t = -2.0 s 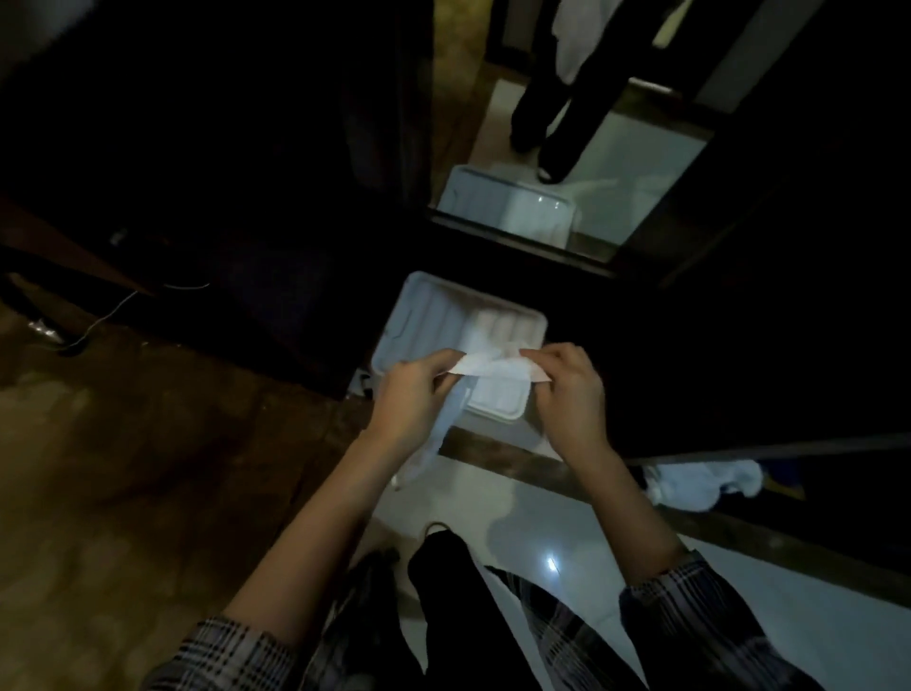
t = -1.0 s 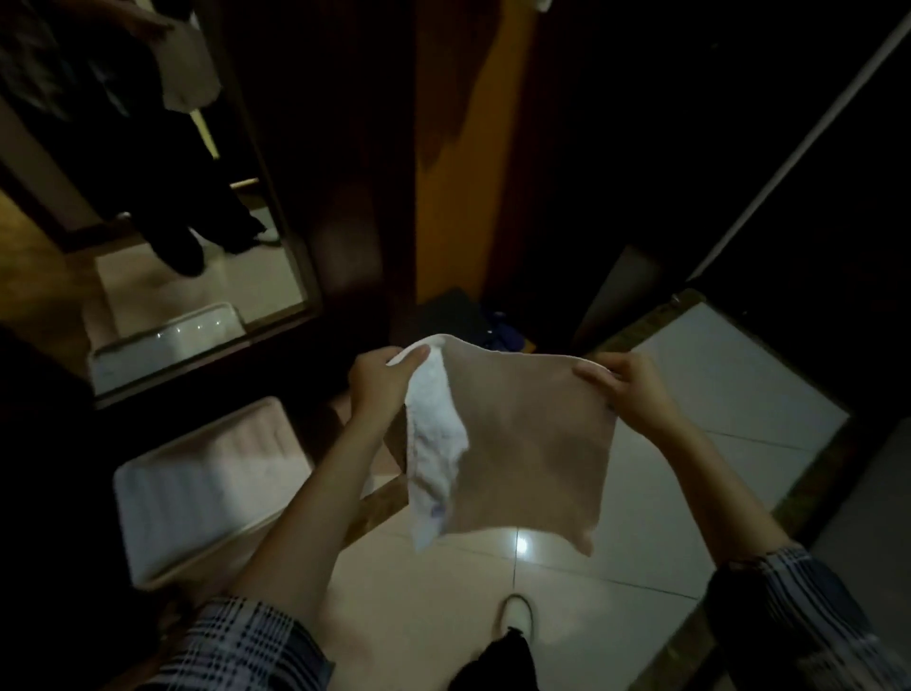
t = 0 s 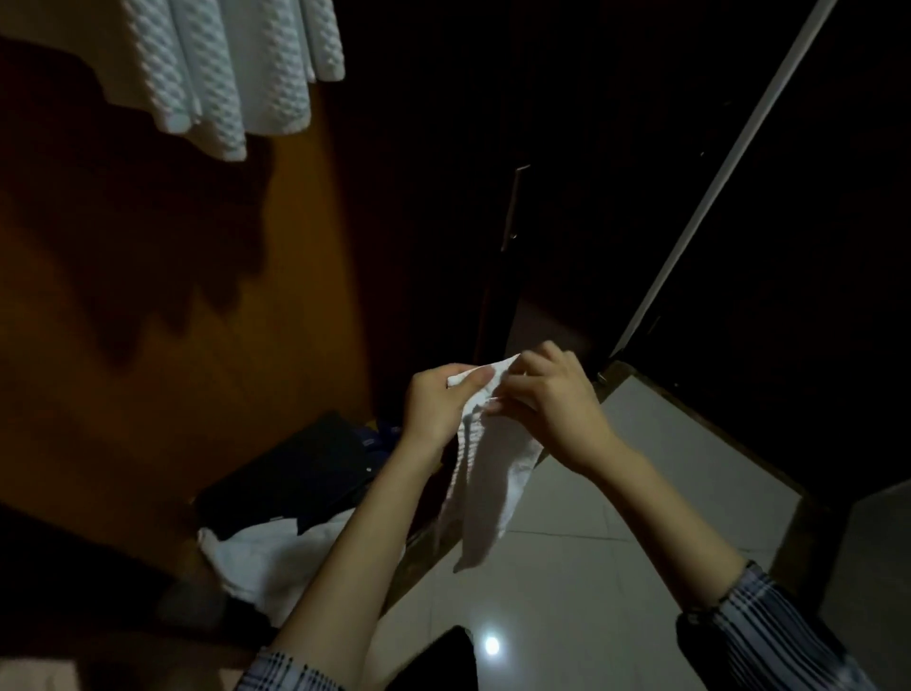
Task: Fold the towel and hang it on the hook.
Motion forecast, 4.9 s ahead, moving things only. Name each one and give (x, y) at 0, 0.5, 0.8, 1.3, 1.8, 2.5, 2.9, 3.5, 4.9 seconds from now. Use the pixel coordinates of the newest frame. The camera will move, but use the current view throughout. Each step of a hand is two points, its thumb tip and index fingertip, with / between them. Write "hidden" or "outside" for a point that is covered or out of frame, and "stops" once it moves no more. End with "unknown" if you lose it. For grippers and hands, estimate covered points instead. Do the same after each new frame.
small white towel with blue flower: (487, 463) (512, 332) (518, 327) (519, 365) (466, 367) (469, 340) (478, 363) (447, 341) (464, 287)
left hand: (486, 370)/(488, 370) (490, 260)/(501, 242) (500, 236)/(506, 225) (512, 312)/(519, 238) (455, 324)/(475, 256) (415, 306)/(428, 276) (419, 310)/(439, 295) (414, 302)/(442, 271) (472, 342)/(450, 336)
right hand: (486, 406)/(499, 399) (503, 284)/(509, 285) (498, 277)/(511, 282) (497, 295)/(510, 304) (504, 325)/(501, 318) (484, 270)/(501, 272) (495, 284)/(480, 268) (479, 320)/(467, 308) (460, 175)/(455, 165)

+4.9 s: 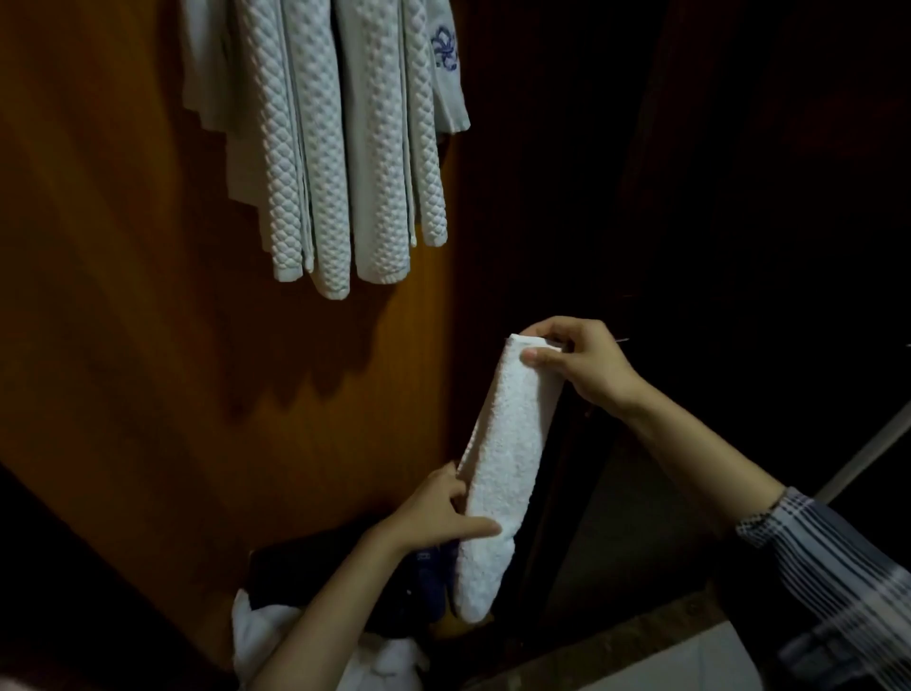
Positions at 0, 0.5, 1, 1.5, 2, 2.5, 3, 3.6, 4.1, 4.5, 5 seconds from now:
small white towel with blue flower: (505, 463) (511, 440) (457, 504) (465, 472) (427, 461) (381, 434) (365, 452) (347, 431) (342, 481) (401, 475) (426, 499)
left hand: (503, 526)/(489, 505) (497, 523)/(482, 477) (535, 458)/(472, 331) (450, 373)/(478, 370) (394, 349)/(443, 336) (335, 324)/(382, 309) (285, 349)/(310, 344) (255, 362)/(267, 362) (224, 421)/(252, 415) (284, 463)/(279, 450) (305, 498)/(313, 473)
right hand: (521, 351)/(518, 339) (514, 359)/(510, 346) (481, 371)/(493, 360) (509, 359)/(504, 361) (457, 498)/(477, 483) (432, 524)/(441, 537) (460, 499)/(463, 515) (468, 478)/(470, 484) (428, 517)/(443, 512) (482, 433)/(492, 437) (512, 423)/(513, 433)

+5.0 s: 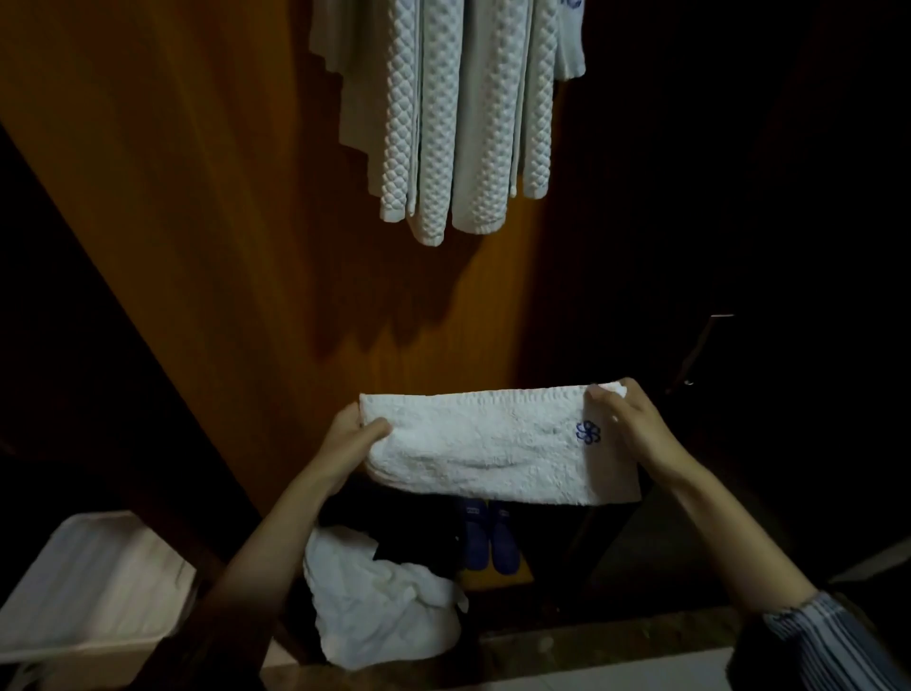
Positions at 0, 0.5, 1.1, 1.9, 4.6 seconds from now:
small white towel with blue flower: (498, 445) (505, 423) (490, 462) (493, 412) outside
left hand: (387, 425)/(396, 404) (381, 373)/(394, 374) (402, 440)/(403, 431) (365, 416)/(365, 413) outside
right hand: (594, 384)/(593, 395) (620, 378)/(623, 398) (585, 450)/(567, 449) (615, 390)/(611, 394) outside

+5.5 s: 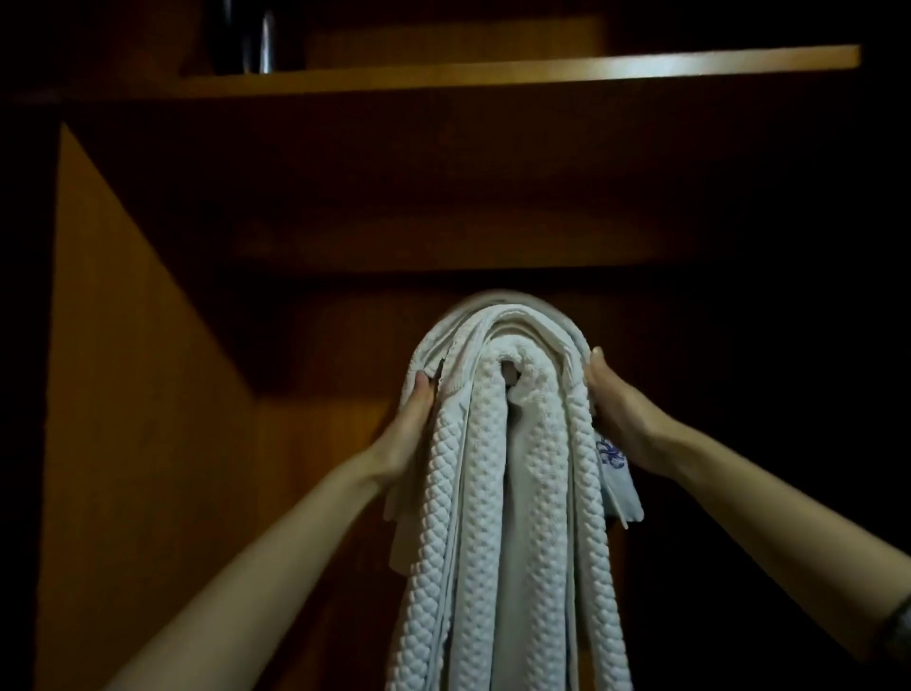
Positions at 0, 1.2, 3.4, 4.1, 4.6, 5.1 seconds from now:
left hand: (428, 367)/(478, 377) outside outside outside unknown
right hand: (589, 342)/(536, 361) outside outside unknown

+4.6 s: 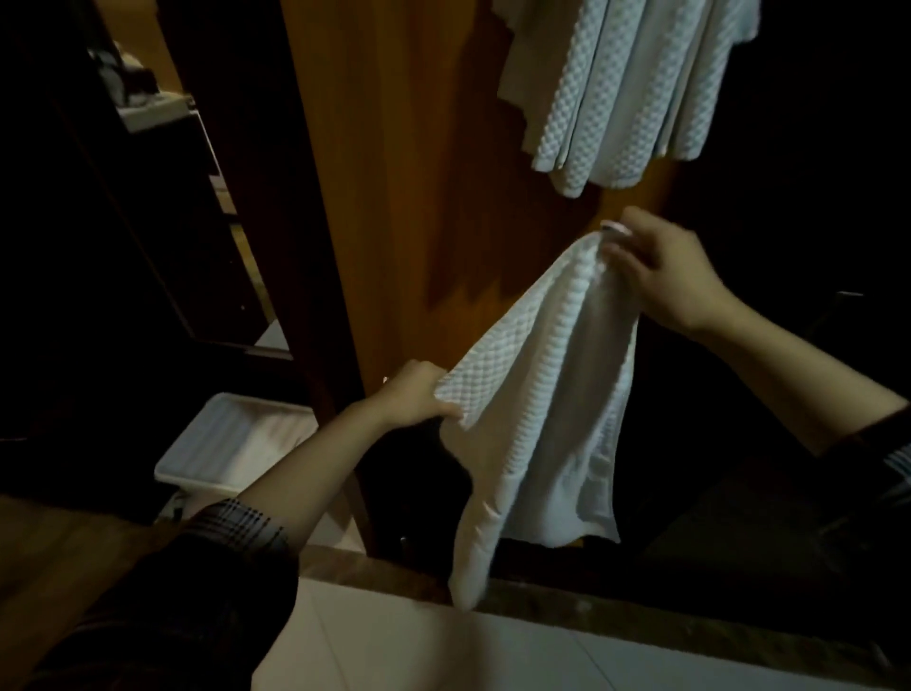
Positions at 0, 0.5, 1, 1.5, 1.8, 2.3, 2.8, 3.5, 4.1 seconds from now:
large white quilted towel: (541, 406) (541, 384) (579, 426) (583, 448) (535, 445) (526, 462) (553, 507) (560, 600) (533, 562)
left hand: (465, 415)/(446, 407) (392, 278)/(405, 287) (442, 346)/(433, 331) (447, 256)/(424, 263) (432, 240)/(397, 262) (489, 263)/(455, 254) (557, 321)/(561, 314) (572, 452)/(591, 364) (537, 457)/(525, 403)
right hand: (599, 247)/(618, 258) (742, 170)/(732, 182) (829, 242)/(816, 247) (827, 278)/(821, 300) (734, 293)/(722, 263) (579, 347)/(565, 328) (556, 344)/(579, 348) (559, 417)/(591, 447) (593, 520)/(603, 509)

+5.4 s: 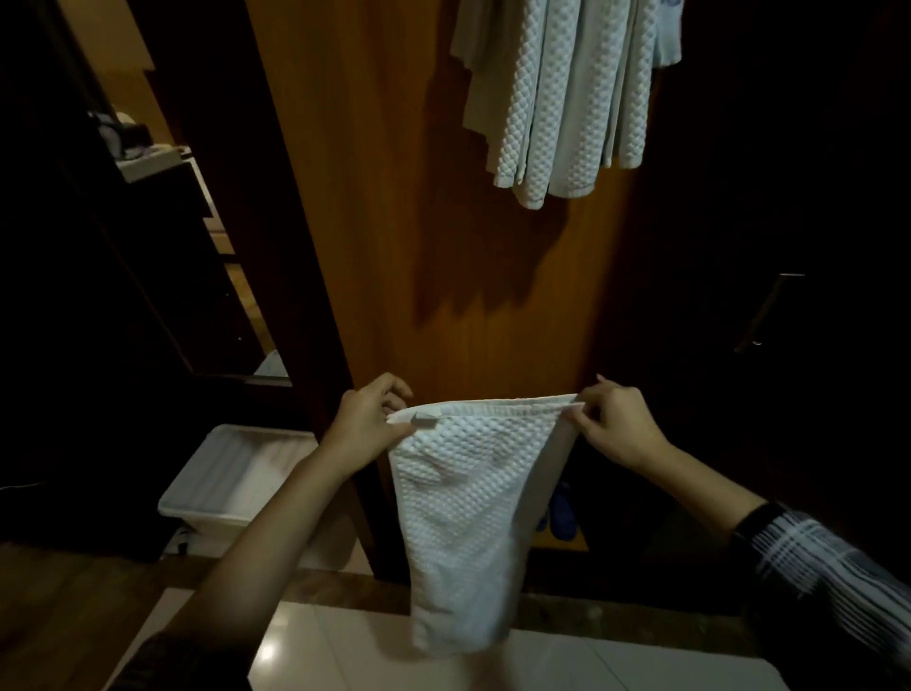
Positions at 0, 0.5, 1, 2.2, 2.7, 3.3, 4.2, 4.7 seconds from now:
large white quilted towel: (473, 513) (542, 478) (508, 512) (481, 495) (504, 537) (520, 564) (532, 582) (506, 565)
left hand: (417, 427)/(410, 400) (446, 441)/(454, 438) (462, 426)/(470, 416) (432, 406)/(426, 405) (498, 442)/(504, 439) (514, 456)/(536, 458) (548, 538)/(530, 441) (518, 514)/(503, 438)
right hand: (573, 406)/(586, 422) (585, 381)/(610, 397) (594, 375)/(618, 397) (586, 415)/(565, 417) (540, 474)/(510, 464) (512, 492)/(502, 493) (517, 489)/(514, 483) (541, 516)/(547, 490)

